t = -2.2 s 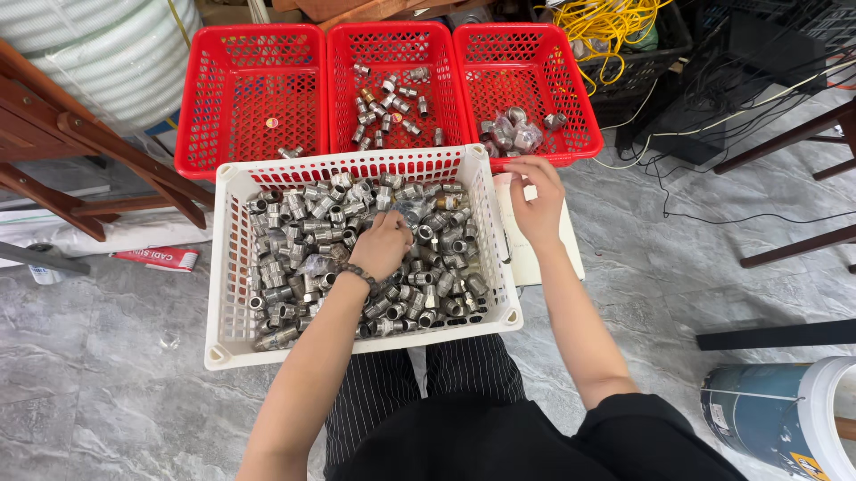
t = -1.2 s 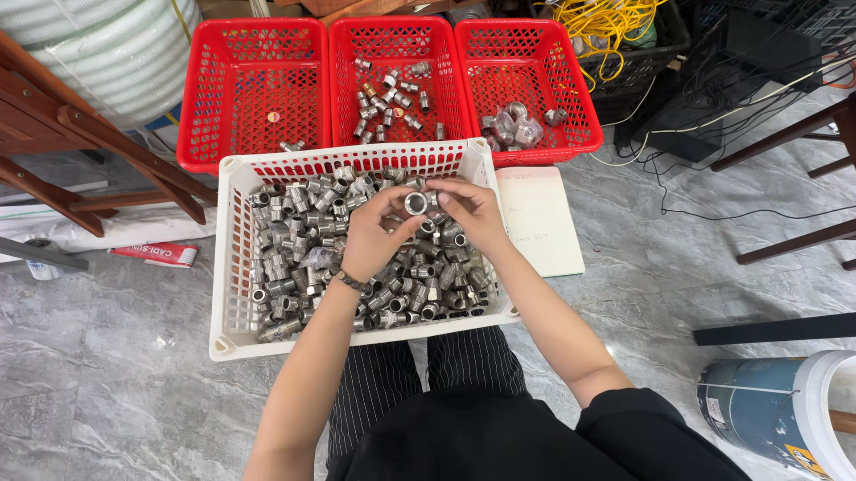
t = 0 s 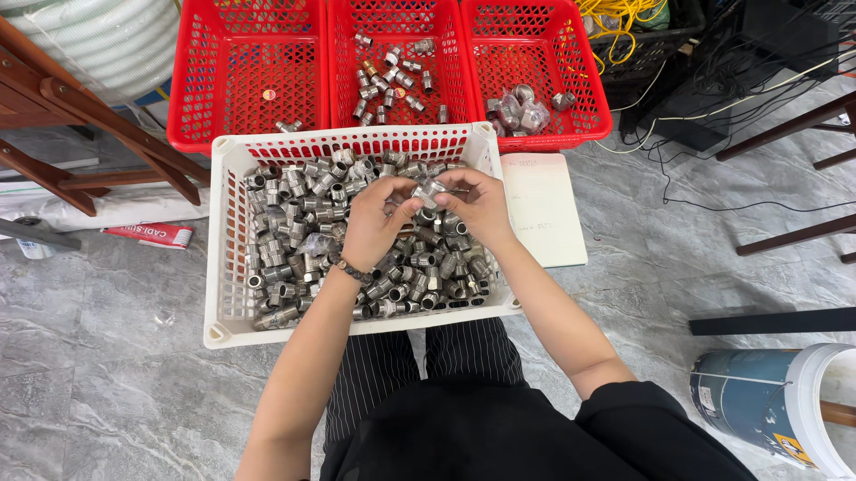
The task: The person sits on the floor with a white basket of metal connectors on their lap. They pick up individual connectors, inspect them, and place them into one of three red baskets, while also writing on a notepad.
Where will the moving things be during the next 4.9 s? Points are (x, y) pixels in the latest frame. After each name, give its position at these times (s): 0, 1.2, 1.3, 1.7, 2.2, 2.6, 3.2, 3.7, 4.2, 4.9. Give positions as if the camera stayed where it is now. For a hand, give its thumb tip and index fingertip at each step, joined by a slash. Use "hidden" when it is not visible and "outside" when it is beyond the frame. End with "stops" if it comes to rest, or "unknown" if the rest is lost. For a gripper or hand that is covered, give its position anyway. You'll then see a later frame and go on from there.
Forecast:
silver elbow connector: (428, 194) (490, 87) stops
black and clear pen: (513, 234) (513, 234) (513, 234) (513, 234) (513, 234) (513, 234) (559, 190) (579, 204) (577, 206) (593, 241)
right hand: (430, 197)/(434, 181) (532, 100)/(533, 95) (517, 143)/(515, 137) (511, 217)/(518, 218) (514, 202)/(518, 187) (499, 202)/(497, 206) (536, 171)/(552, 184) (540, 185)/(547, 193) (540, 187)/(546, 195) (552, 223)/(557, 231)

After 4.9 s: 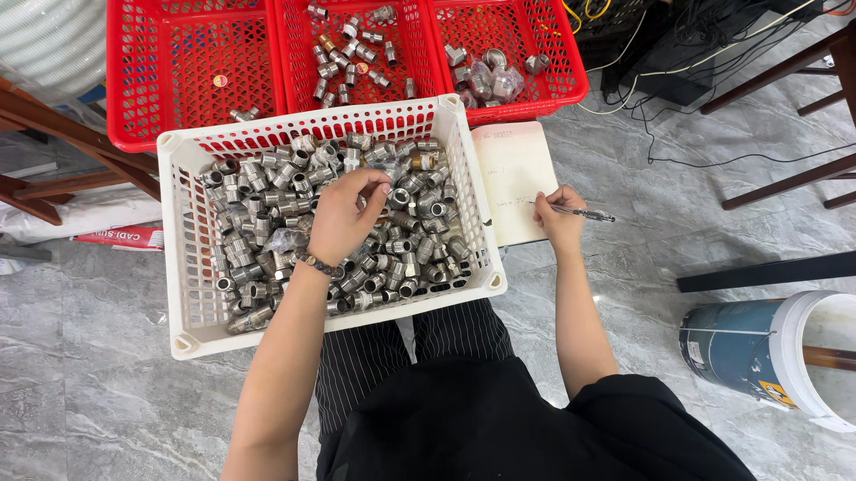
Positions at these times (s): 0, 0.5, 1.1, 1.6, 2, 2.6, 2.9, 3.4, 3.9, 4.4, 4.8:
straight silver connector: hidden hidden hidden hidden (366, 195) (384, 167) (384, 175) (377, 166) (383, 166) (388, 174) (410, 81)
black and clear pen: (574, 211) (574, 211) (491, 214) stops
left hand: (385, 186)/(390, 185) (385, 185)/(389, 184) (374, 213)/(373, 213) (361, 223)/(357, 221) (380, 198)/(378, 191) (378, 179)/(376, 158) (378, 178)/(380, 149) (372, 178)/(368, 152) (375, 178)/(373, 157) (379, 178)/(378, 169) (357, 162)/(366, 157)
right hand: (533, 195)/(538, 203) (540, 195)/(545, 202) (497, 192)/(481, 184) (495, 157)/(485, 147) (413, 164)/(400, 144) (396, 181)/(395, 153) (385, 189)/(386, 163) (390, 180)/(392, 151) (394, 176)/(398, 146) (402, 168)/(402, 170) (419, 73)/(411, 73)

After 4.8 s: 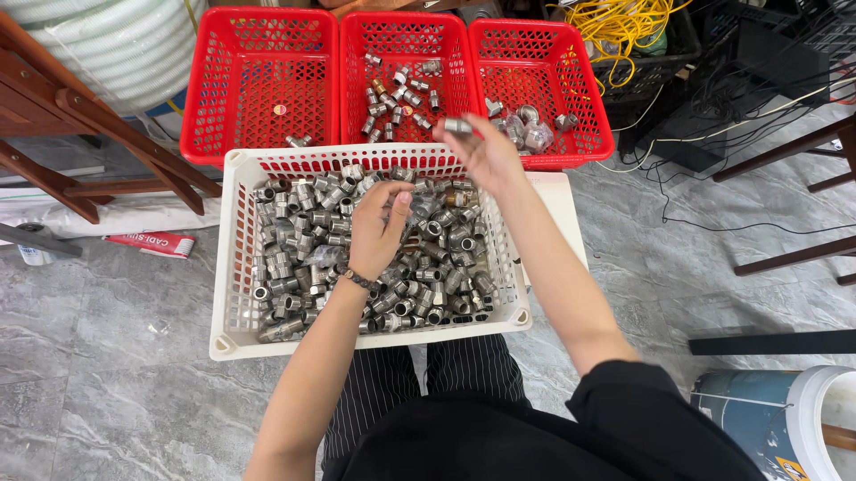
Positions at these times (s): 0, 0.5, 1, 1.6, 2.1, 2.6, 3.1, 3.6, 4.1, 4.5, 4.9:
straight silver connector: (457, 127) (435, 98) stops
black and clear pen: (516, 255) (516, 255) (516, 255) (516, 255) (533, 230) (599, 241) (597, 249) (588, 203) (574, 186) (575, 188) (534, 224)
left hand: (405, 193)/(413, 189) (415, 200)/(421, 194) (410, 200)/(417, 198) (412, 202)/(418, 199) (411, 203)/(418, 202) (410, 204)/(415, 202) (410, 205)/(415, 202) (409, 205)/(415, 202) (410, 203)/(416, 201) (409, 203)/(415, 201) (410, 222)/(413, 222)
right hand: (465, 121)/(456, 120) (475, 79)/(468, 78) (502, 204)/(501, 193) (499, 246)/(506, 225) (535, 237)/(524, 223) (590, 218)/(580, 215) (557, 227)/(567, 236) (550, 185)/(555, 194) (540, 174)/(544, 180) (548, 179)/(551, 184) (509, 202)/(512, 196)

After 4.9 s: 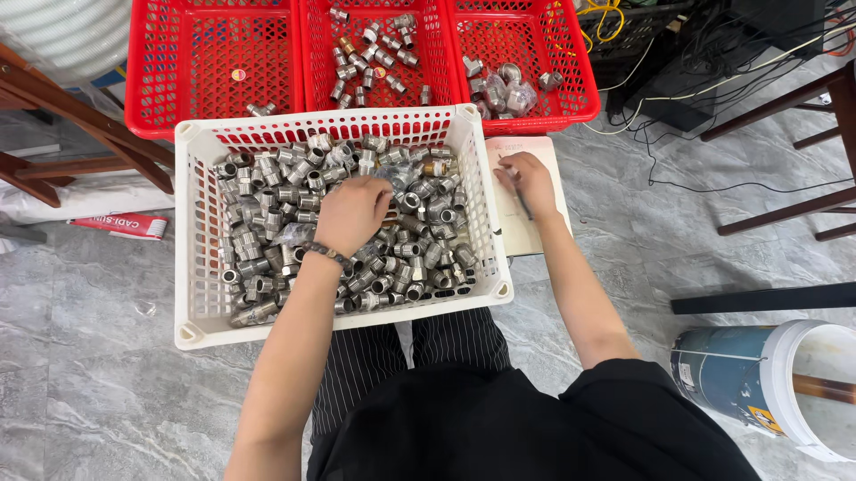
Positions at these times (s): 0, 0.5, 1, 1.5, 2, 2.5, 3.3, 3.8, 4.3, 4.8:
silver tee connector: hidden hidden (392, 178) (406, 169) (410, 172) (394, 187) (403, 167) (403, 175) (474, 88) (441, 44)
black and clear pen: (518, 194) (500, 216) stops
left hand: (388, 197)/(391, 196) (374, 214)/(368, 217) (387, 194)/(377, 181) (396, 183)/(394, 162) (395, 183)/(392, 164) (395, 196)/(402, 160) (390, 180)/(386, 158) (385, 177)/(385, 173) (375, 167)/(383, 164) (411, 187)/(415, 195)
right hand: (493, 171)/(496, 164) (511, 163)/(499, 155) (434, 165)/(428, 152) (409, 177)/(415, 149) (416, 183)/(424, 160) (401, 197)/(406, 180) (421, 174)/(422, 147) (427, 165)/(423, 167) (488, 96)/(475, 87) (448, 44)/(444, 29)

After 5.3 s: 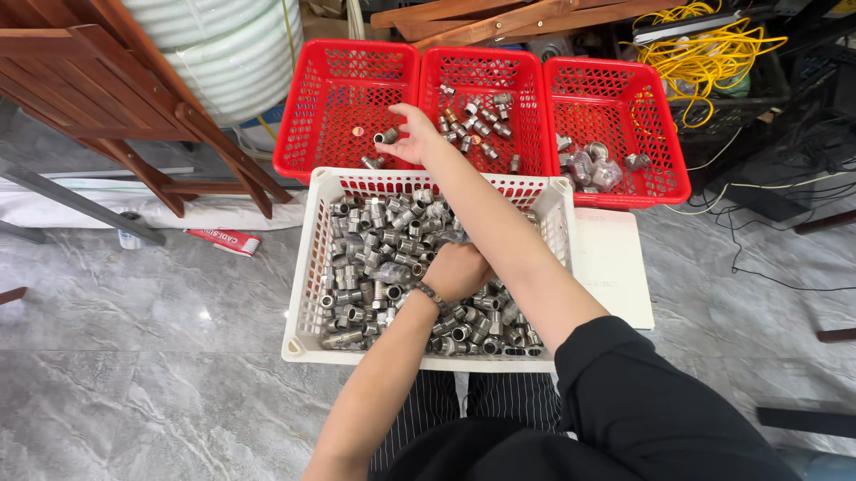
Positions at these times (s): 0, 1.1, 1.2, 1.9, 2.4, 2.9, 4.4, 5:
silver tee connector: (387, 138) (367, 96) stops
black and clear pen: hidden (586, 279) (615, 278) (656, 262) (642, 276) (635, 270) hidden hidden
left hand: (491, 263)/(478, 265) (496, 265)/(499, 263) (496, 265)/(500, 262) (494, 263)/(496, 260) (495, 263)/(495, 261) (495, 265)/(497, 263) (492, 253)/(493, 235) (493, 253)/(502, 233)
right hand: (395, 103)/(404, 127) (574, 265)/(581, 265) (610, 266)/(624, 252) (616, 261)/(634, 241) (605, 246)/(610, 251) (602, 250)/(603, 259) (511, 256)/(517, 225) (509, 262)/(520, 239)

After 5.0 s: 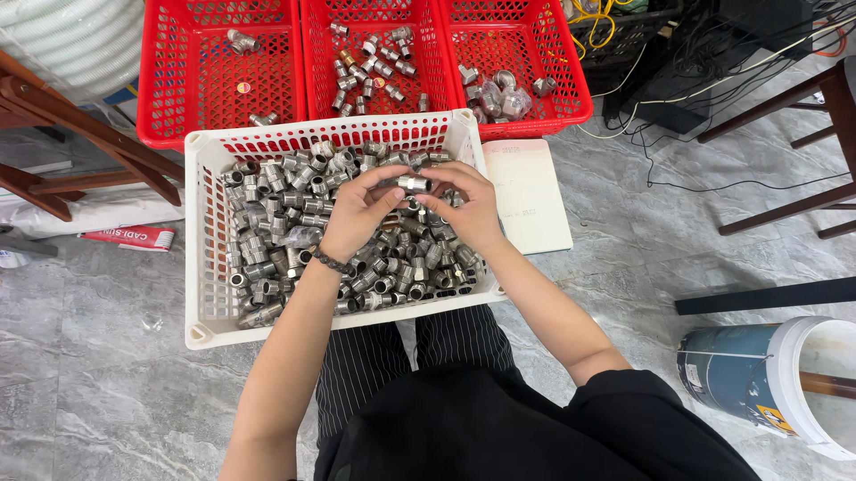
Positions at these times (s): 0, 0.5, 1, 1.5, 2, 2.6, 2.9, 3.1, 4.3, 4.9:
straight silver connector: (412, 183) (410, 179) (415, 177) (413, 188) (411, 63) stops
black and clear pen: hidden hidden hidden hidden (497, 217) (497, 217) (497, 217) (497, 217) (570, 177) (566, 155)
left hand: (401, 193)/(407, 171) (396, 190)/(401, 166) (403, 190)/(406, 169) (397, 189)/(404, 184) (407, 191)/(409, 179) (411, 195)/(415, 188) (414, 195)/(419, 189) stops
right hand: (417, 198)/(422, 172) (419, 193)/(421, 168) (425, 189)/(428, 164) (427, 188)/(423, 185) (423, 74)/(414, 60) (455, 38)/(443, 32) (509, 150)/(509, 147) (486, 207)/(495, 201) (564, 166)/(566, 167) (541, 139)/(543, 147)

